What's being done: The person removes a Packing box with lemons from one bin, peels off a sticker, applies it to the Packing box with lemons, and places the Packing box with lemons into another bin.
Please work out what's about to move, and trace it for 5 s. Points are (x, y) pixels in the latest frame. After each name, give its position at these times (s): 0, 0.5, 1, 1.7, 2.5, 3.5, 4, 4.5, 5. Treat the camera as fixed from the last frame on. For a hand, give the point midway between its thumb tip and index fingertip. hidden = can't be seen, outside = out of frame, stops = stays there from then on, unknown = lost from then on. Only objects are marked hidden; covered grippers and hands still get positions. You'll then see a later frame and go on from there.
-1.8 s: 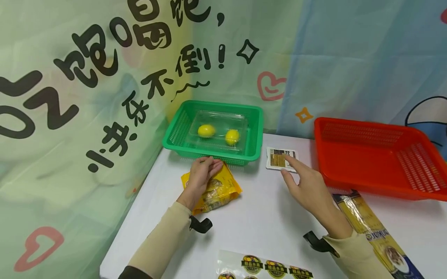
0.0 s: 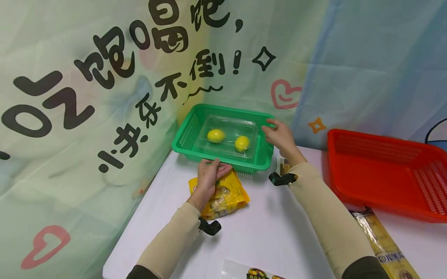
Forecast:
clear plastic box with two lemons: (228, 136) (228, 136) (228, 136) (229, 137) (228, 137) (226, 136) (227, 131) (235, 131) (242, 135)
right hand: (269, 124) (262, 124) (260, 123) (258, 122) (256, 125) (255, 124) (259, 117) (268, 116) (278, 117)

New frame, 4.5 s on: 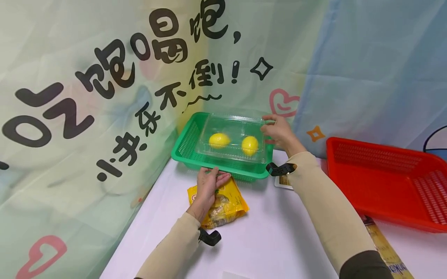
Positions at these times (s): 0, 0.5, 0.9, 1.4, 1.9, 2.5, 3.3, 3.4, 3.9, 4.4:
clear plastic box with two lemons: (233, 138) (240, 143) (246, 149) (259, 164) (273, 180) (285, 198) (295, 217) (295, 219) (295, 225) (294, 229)
left hand: (222, 167) (223, 165) (224, 160) (224, 166) (223, 166) (223, 167) (223, 167) (224, 167) (241, 186) (245, 206)
right hand: (266, 124) (275, 124) (282, 129) (295, 141) (310, 157) (324, 176) (333, 199) (332, 201) (332, 206) (331, 210)

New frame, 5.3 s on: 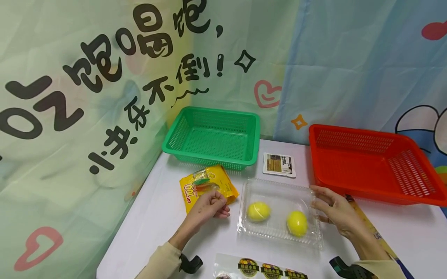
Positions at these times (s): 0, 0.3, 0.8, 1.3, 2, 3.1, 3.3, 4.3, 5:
left hand: (231, 200) (231, 205) (224, 219) (220, 236) (223, 242) (229, 243) (236, 244) (248, 249) (249, 247)
right hand: (313, 193) (315, 193) (331, 197) (330, 204) (287, 249) (266, 257) (265, 257) (253, 261) (254, 257)

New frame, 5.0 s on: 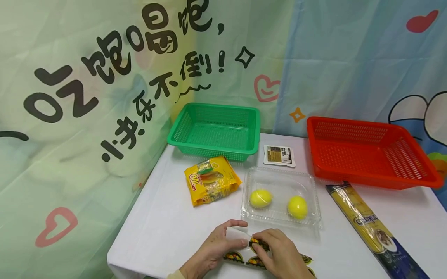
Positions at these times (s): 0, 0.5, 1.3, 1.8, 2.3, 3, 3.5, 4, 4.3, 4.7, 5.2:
black and gold fruit sticker: (258, 244) (257, 244) (257, 243) (256, 243) (255, 242) (257, 240) (258, 238) (257, 241) (256, 241) (261, 237) (268, 233)
sheet of fruit stickers: (264, 254) (265, 254) (267, 253) (269, 252) (269, 249) stops
right hand: (256, 239) (254, 241) (255, 240) (254, 240) (255, 237) (256, 237) (263, 231) (254, 239) (255, 235) (259, 234) (268, 229)

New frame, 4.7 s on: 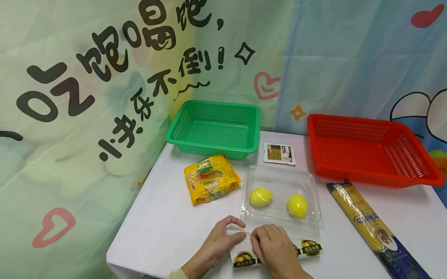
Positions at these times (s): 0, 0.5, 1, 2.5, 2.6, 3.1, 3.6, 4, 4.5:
black and gold fruit sticker: (261, 238) (268, 233) (267, 226) (270, 203) (269, 202) (270, 202) (271, 199) (277, 196) (279, 192)
left hand: (250, 227) (249, 229) (249, 230) (271, 206) (271, 206) (268, 205) (269, 199) (273, 195) (274, 190)
right hand: (259, 233) (268, 228) (276, 221) (273, 208) (272, 209) (275, 207) (286, 200) (291, 197) (293, 193)

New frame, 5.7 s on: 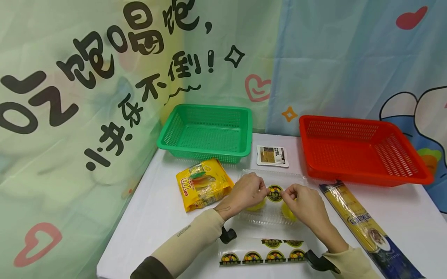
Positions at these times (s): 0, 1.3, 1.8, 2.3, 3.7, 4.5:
left hand: (268, 191) (269, 190) (279, 193) (279, 199) (244, 186) (245, 197)
right hand: (288, 194) (290, 193) (281, 194) (283, 202) (316, 186) (349, 172)

